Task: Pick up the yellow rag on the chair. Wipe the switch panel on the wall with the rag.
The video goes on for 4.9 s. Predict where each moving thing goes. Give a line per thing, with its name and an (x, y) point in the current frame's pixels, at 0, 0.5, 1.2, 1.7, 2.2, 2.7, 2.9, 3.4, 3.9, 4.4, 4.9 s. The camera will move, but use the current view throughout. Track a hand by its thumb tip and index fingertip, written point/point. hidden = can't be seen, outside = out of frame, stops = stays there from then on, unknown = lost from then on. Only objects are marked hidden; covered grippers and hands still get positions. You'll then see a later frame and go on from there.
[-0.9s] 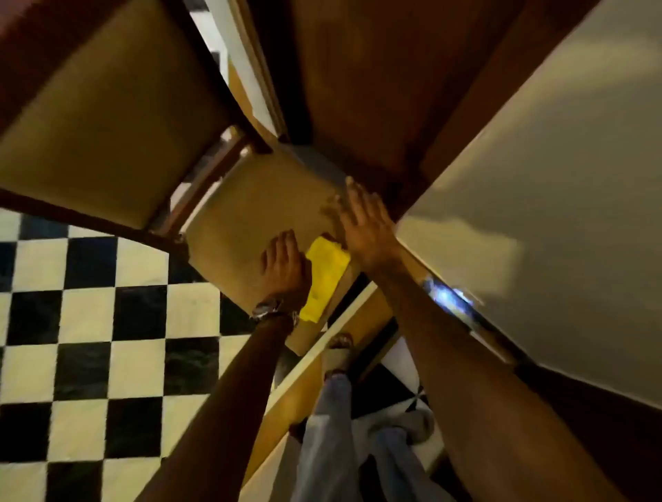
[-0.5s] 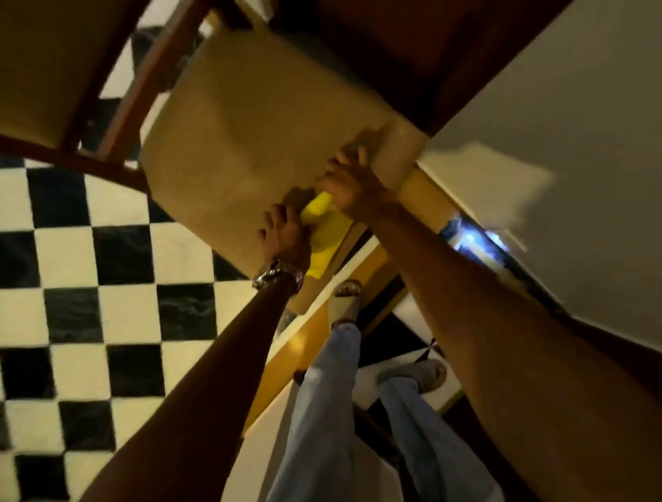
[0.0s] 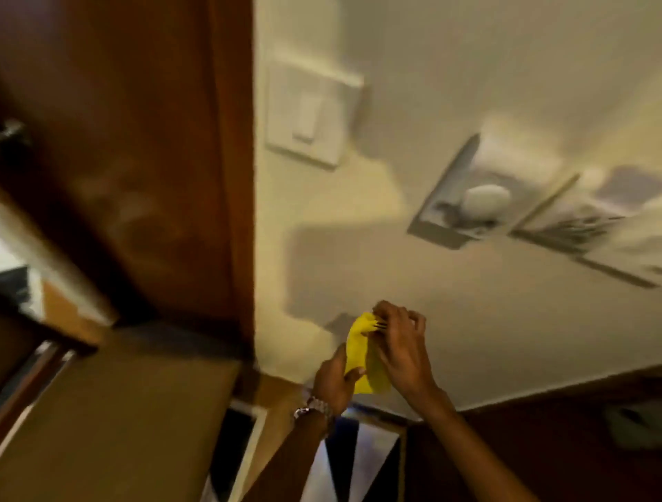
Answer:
yellow rag: (364, 354) (582, 285) (579, 259) (571, 269) (578, 260) (574, 259) (585, 245) (594, 253) (604, 256) (606, 249) (562, 252)
left hand: (362, 369)/(352, 348) (553, 327)/(529, 317) unknown
right hand: (378, 334)/(373, 307) (594, 252)/(605, 233) (548, 246)/(598, 218) (533, 262)/(581, 233) (547, 252)/(593, 221) (533, 253)/(588, 225) (537, 234)/(599, 203) (534, 242)/(611, 218) (543, 237)/(626, 208) (553, 225)/(623, 197) (507, 247)/(578, 211)

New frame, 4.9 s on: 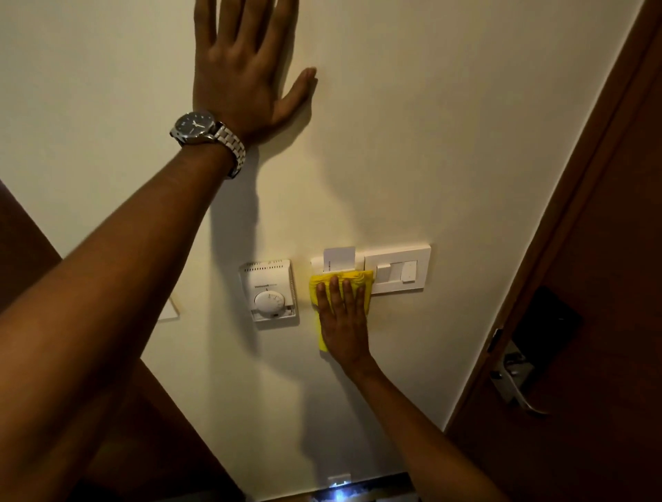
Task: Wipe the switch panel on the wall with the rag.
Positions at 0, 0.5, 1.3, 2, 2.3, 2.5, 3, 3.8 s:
yellow rag: (338, 304) (336, 294) (335, 283) (330, 290) (329, 302) (330, 304) (342, 296) (321, 309)
left hand: (312, 59)/outside (309, 61)/outside (307, 58)/outside (305, 58)/outside (307, 60)/outside (306, 58)/outside (306, 58)/outside (292, 144)/(270, 108)
right hand: (323, 310)/(329, 278) (317, 292)/(330, 264) (317, 277)/(329, 250) (312, 288)/(315, 258) (314, 300)/(313, 271) (316, 306)/(313, 276) (324, 291)/(344, 266) (331, 290)/(350, 264)

